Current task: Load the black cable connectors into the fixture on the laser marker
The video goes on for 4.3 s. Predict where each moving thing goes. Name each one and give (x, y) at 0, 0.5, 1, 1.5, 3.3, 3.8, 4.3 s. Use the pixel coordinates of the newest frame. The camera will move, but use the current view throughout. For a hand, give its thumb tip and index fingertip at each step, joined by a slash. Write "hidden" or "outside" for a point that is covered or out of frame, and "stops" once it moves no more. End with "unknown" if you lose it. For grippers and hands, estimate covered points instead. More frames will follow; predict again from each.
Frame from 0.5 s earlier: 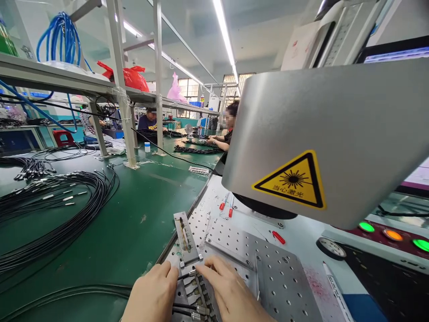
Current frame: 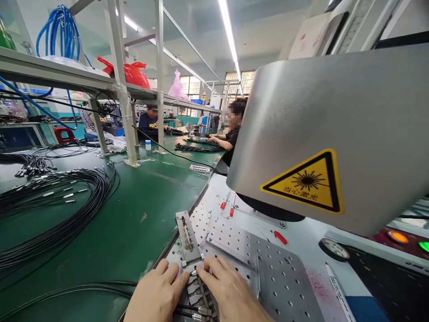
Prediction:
black cable with metal connector: hidden (86, 291) (102, 284) (96, 284) (105, 288) stops
black cable with metal connector: hidden hidden hidden hidden hidden outside (163, 318)
left hand: (171, 286)/(187, 278) (170, 284)/(177, 293) (170, 291)/(180, 296) (177, 291)/(187, 292) unknown
right hand: (214, 290)/(196, 277) (223, 277)/(203, 263) (227, 294)/(198, 280) (224, 288)/(200, 285) (259, 284)/(235, 271) (254, 287)/(233, 275) (237, 309)/(209, 305)

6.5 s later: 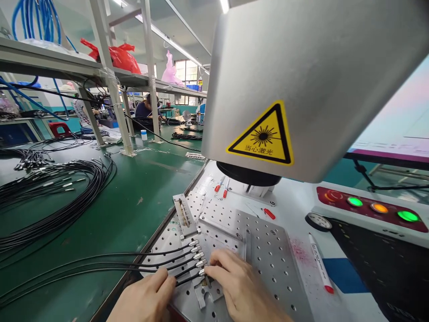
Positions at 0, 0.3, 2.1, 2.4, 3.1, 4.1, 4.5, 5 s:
slotted metal fixture base: (201, 273) (201, 273) (201, 273) (201, 273) (205, 270) (223, 244) (223, 246) (217, 244)
metal fixture cover plate: (184, 215) (184, 215) (184, 215) (184, 215) (189, 222) (221, 241) (219, 241) (214, 239)
white marker with red end: (320, 263) (320, 263) (320, 263) (320, 263) (320, 263) (320, 263) (324, 271) (245, 236)
black cable with metal connector: (107, 255) (107, 255) (107, 255) (107, 255) (107, 255) (199, 255) (197, 255) (195, 260)
black cable with metal connector: (107, 263) (107, 263) (107, 263) (107, 263) (107, 263) (202, 261) (200, 258) (199, 263)
black cable with metal connector: (107, 269) (107, 269) (107, 269) (107, 269) (107, 269) (209, 264) (206, 262) (205, 266)
black cable with metal connector: (180, 274) (180, 274) (180, 274) (180, 274) (189, 261) (220, 266) (218, 266) (216, 271)
black cable with metal connector: (180, 282) (188, 281) (186, 280) (186, 280) (191, 268) (225, 270) (221, 269) (222, 273)
black cable with metal connector: hidden hidden hidden hidden (198, 284) (233, 273) (229, 273) (230, 276)
left hand: (152, 297)/(175, 288) (173, 301)/(194, 274) unknown
right hand: (222, 272)/(205, 277) (222, 274)/(205, 279) (228, 282)/(216, 290) (224, 281)/(218, 293) (196, 205)/(187, 207) (238, 264)/(243, 260) (344, 260)/(315, 260) (229, 233)/(229, 235)

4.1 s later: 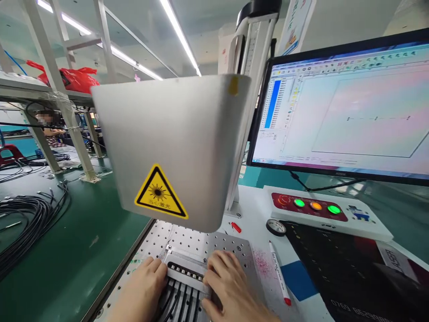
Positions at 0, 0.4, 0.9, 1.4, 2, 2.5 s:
white marker with red end: (280, 273) (281, 279) (206, 262) (197, 257) (235, 265) (282, 299)
black cable with metal connector: (182, 305) (182, 304) (179, 312) (180, 308) (180, 310) outside
black cable with metal connector: (190, 307) (188, 306) (187, 312) (188, 309) (188, 312) outside
black cable with metal connector: (197, 309) (195, 309) (195, 313) (195, 309) (195, 313) outside
left hand: (157, 273)/(162, 284) (157, 275)/(161, 289) (158, 274)/(163, 283) (160, 272)/(162, 285) (160, 271)/(161, 286) (157, 277)/(167, 260)
right hand: (202, 297)/(206, 290) (292, 263)/(272, 269) (190, 262)/(190, 264) (183, 258)/(185, 264) (214, 262)/(220, 272) (277, 293)/(253, 275)

